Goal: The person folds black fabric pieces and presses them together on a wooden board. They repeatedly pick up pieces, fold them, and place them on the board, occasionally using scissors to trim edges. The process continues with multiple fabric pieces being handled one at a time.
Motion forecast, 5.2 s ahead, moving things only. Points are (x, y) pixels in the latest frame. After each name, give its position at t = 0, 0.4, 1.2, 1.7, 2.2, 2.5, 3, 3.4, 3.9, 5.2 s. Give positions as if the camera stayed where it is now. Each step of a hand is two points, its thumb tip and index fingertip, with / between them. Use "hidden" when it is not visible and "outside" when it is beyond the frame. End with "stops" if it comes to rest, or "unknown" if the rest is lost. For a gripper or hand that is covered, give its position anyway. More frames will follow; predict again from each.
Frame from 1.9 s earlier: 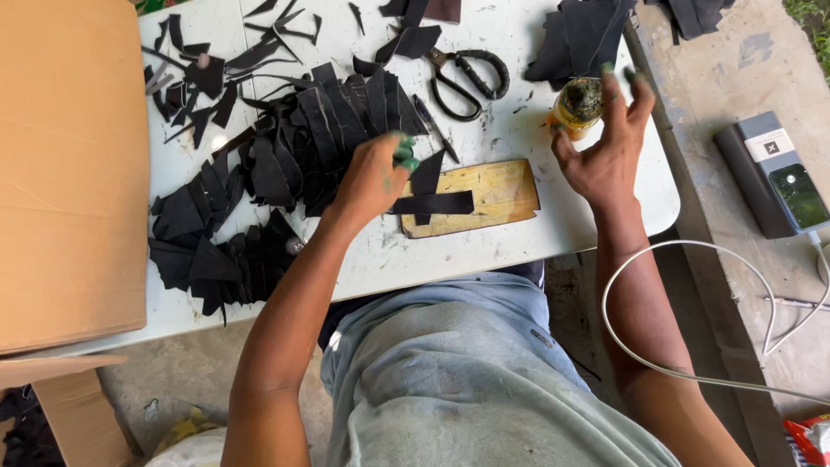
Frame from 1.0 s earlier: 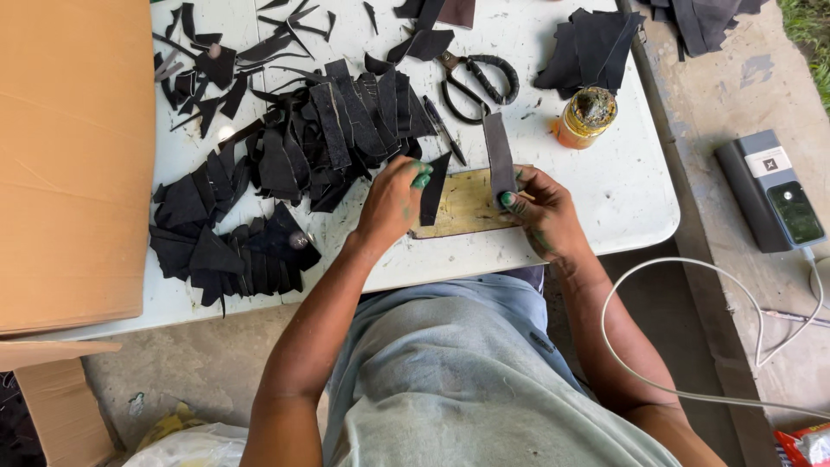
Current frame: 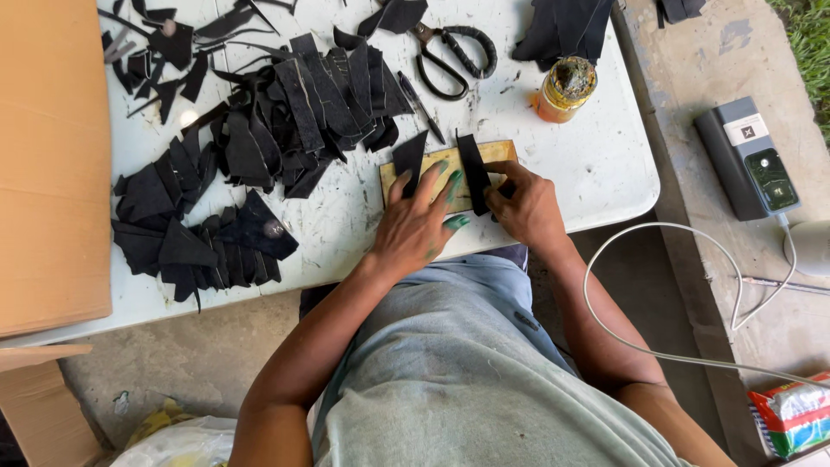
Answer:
black rectangular fabric strip: (473, 173) (479, 168) (484, 118) (481, 119) (483, 117) (473, 124) (446, 147) (455, 174) (447, 165) (453, 190)
black triangular fabric piece: (410, 160) (409, 158) (409, 158) (399, 164) (391, 179) (388, 180) (382, 183) stops
left hand: (450, 227)/(451, 179) (436, 221)/(417, 181) (372, 225)/(362, 208) (385, 170)/(382, 156) (379, 177)/(377, 163) (378, 178)/(373, 166) (451, 212)/(397, 146) (367, 123)/(349, 95) (418, 205)/(406, 182) (426, 148)/(417, 96)
right hand: (492, 191)/(493, 164) (501, 187)/(500, 163) (486, 151)/(501, 115) (483, 155)/(498, 117) (485, 154)/(499, 117) (482, 160)/(492, 123) (461, 189)/(459, 153) (467, 209)/(458, 178) (455, 204)/(455, 173) (456, 202)/(448, 207)

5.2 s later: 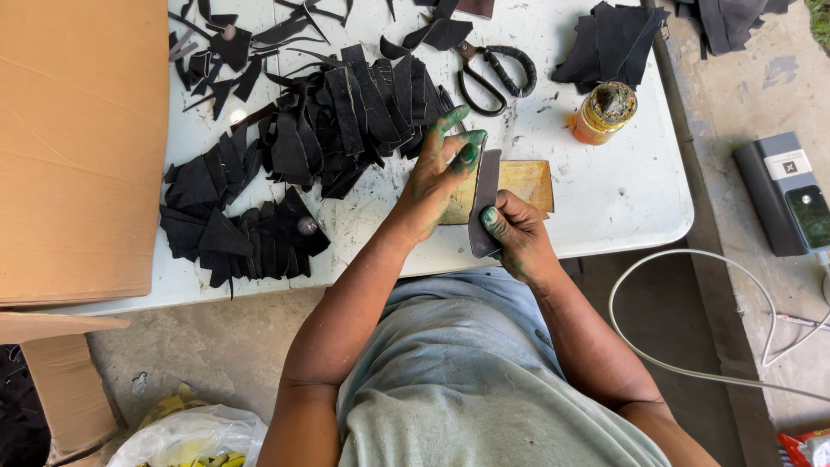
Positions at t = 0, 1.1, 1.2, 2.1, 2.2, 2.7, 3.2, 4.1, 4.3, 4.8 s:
black rectangular fabric strip: (485, 202) (479, 224) (480, 225) (481, 209) (482, 203) (475, 202) (468, 214) (502, 166) (501, 164) (476, 177)
left hand: (470, 157)/(463, 111) (451, 190)/(428, 101) (451, 188)/(431, 106) (412, 176)/(417, 176) (410, 179)/(422, 197) (465, 208)/(467, 204) (452, 171)/(457, 166) (416, 189)/(412, 182) (410, 187)/(406, 179) (419, 196)/(412, 186)
right hand: (489, 213)/(481, 217) (489, 234)/(482, 240) (487, 231)/(482, 239) (486, 221)/(481, 228) (487, 216)/(482, 223) (480, 218)/(476, 225) (472, 231)/(471, 239) (513, 189)/(499, 175) (513, 189)/(500, 172) (487, 197)/(491, 188)

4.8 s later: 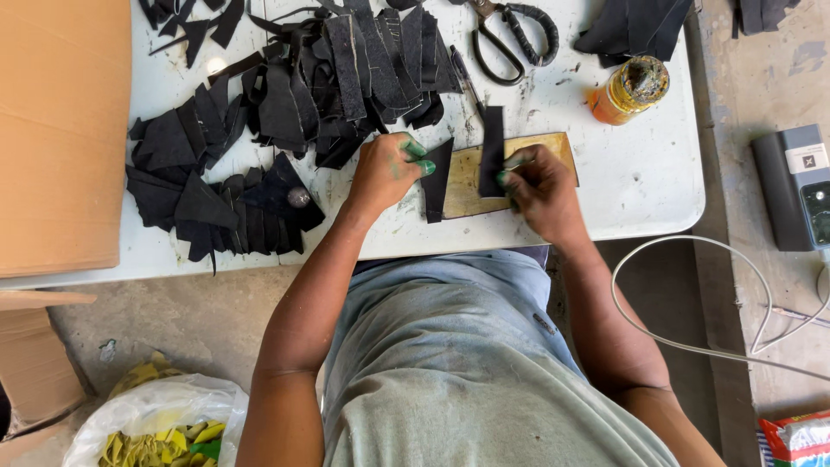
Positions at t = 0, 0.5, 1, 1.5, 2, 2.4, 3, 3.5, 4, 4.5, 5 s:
black rectangular fabric strip: (493, 152) (463, 178) (456, 178) (457, 181) (457, 172) (500, 153) (500, 155) (498, 152) (495, 149) (489, 159) (490, 149)
black triangular fabric piece: (436, 175) (436, 174) (433, 173) (434, 176) (441, 167) (502, 150) (515, 147) (514, 142) (509, 144) (502, 160) (473, 153)
left hand: (428, 168)/(420, 156) (428, 167)/(419, 154) (427, 165)/(419, 155) (427, 165)/(419, 155) (425, 158)/(417, 148) (469, 198)/(472, 168) (462, 199)/(467, 161) (461, 194)/(462, 168) (461, 196)/(459, 170) (465, 194)/(466, 169) (457, 176)/(461, 152)
right hand: (503, 175)/(508, 165) (472, 204)/(480, 189) (465, 207)/(474, 194) (465, 202)/(484, 165) (484, 187)/(484, 160) (491, 191)/(487, 171) (487, 200)/(492, 171) (485, 199)/(490, 171) (484, 195)/(492, 173) (485, 197)/(487, 165) (486, 173)/(494, 159)

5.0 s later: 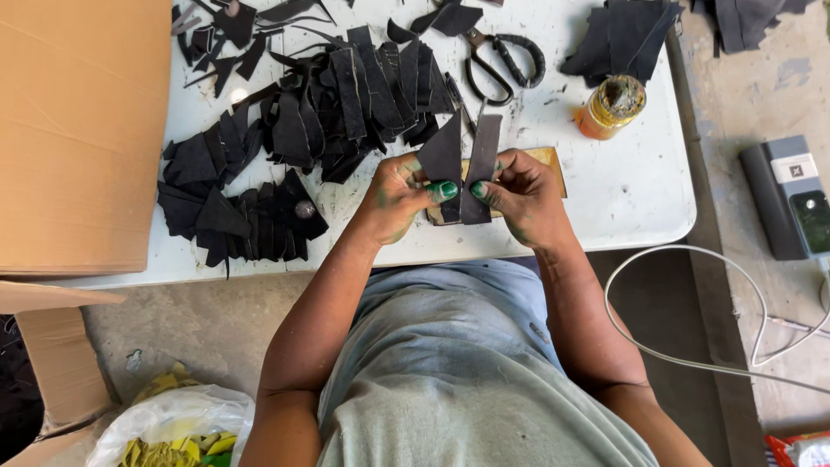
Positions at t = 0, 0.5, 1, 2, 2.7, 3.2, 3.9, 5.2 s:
black rectangular fabric strip: (481, 166) (482, 165) (467, 205) (473, 207) (474, 210) (480, 223) (483, 207) (486, 177)
black triangular fabric piece: (442, 160) (450, 160) (441, 180) (446, 203) (447, 206) (455, 226) (455, 202) (465, 177)
left hand: (451, 192)/(454, 170) (459, 192)/(455, 173) (448, 174)/(449, 154) (452, 182)/(458, 170) (457, 179)/(459, 169) (458, 187)/(463, 178) (460, 192)/(463, 175) (451, 164)/(452, 141)
right hand: (479, 189)/(485, 176) (475, 185)/(485, 176) (473, 187)/(480, 178) (481, 186)/(481, 174) (482, 176)/(485, 169) (478, 184)/(481, 181) (479, 189)/(487, 182) (512, 189)/(507, 160)

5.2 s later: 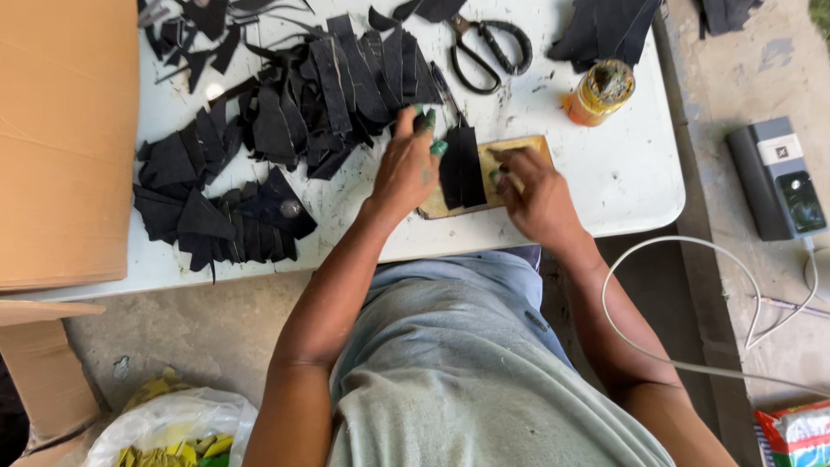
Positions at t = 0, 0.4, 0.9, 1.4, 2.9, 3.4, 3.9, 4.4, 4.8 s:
black rectangular fabric strip: (471, 166) (465, 150) (461, 146) (457, 144) (468, 153) (469, 163) (476, 158) stops
black triangular fabric piece: (450, 166) (446, 155) (443, 150) (441, 148) (449, 154) (450, 161) (457, 154) stops
left hand: (435, 154)/(435, 130) (431, 192)/(440, 163) (434, 188)/(435, 158) (433, 195)/(435, 171) (430, 194)/(438, 162) (430, 190)/(442, 158) (432, 192)/(451, 159) (434, 189)/(448, 163) (430, 181)/(447, 163)
right hand: (498, 178)/(492, 148) (458, 172)/(458, 141) (451, 166)/(453, 134) (452, 169)/(454, 132) (454, 203)/(463, 163) (467, 227)/(463, 195) (469, 232)/(461, 204) (470, 231)/(457, 202) (470, 231)/(453, 202)

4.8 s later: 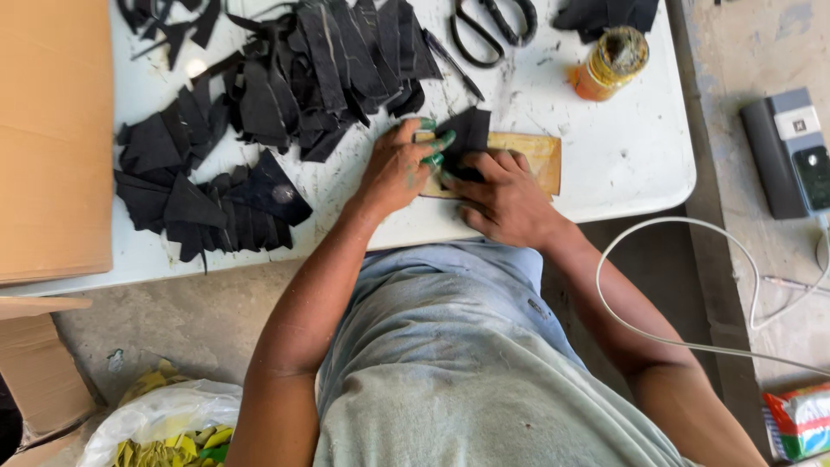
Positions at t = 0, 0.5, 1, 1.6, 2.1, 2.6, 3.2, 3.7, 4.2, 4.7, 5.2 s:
black rectangular fabric strip: (475, 141) (474, 147) (475, 140) (469, 139) (474, 147) (482, 130) (465, 131) (478, 148) outside outside outside
black triangular fabric piece: (454, 137) (454, 142) (455, 137) (452, 138) (453, 144) (451, 123) (437, 123) (451, 140) outside outside outside
amber glue jar: (608, 64) (608, 64) (608, 64) (608, 64) (608, 64) (608, 64) (608, 64) (608, 64) (608, 64) (601, 36) (579, 21)
left hand: (426, 162)/(444, 142) (429, 158)/(442, 139) (428, 160)/(445, 134) (438, 165)/(445, 137) (434, 164)/(438, 121) (440, 135)/(429, 116) (441, 157)/(429, 127) (450, 157)/(433, 128) (459, 174)/(452, 152) (450, 200)/(440, 161) (365, 178)/(352, 158)
right hand: (469, 215)/(450, 185) (471, 209)/(459, 179) (469, 215)/(457, 197) (475, 164)/(466, 126) (476, 194)/(468, 178) (520, 152)/(519, 117) (463, 170)/(464, 144) (482, 182)/(489, 148) outside (574, 71)/(628, 8) (601, 86)/(625, 58)

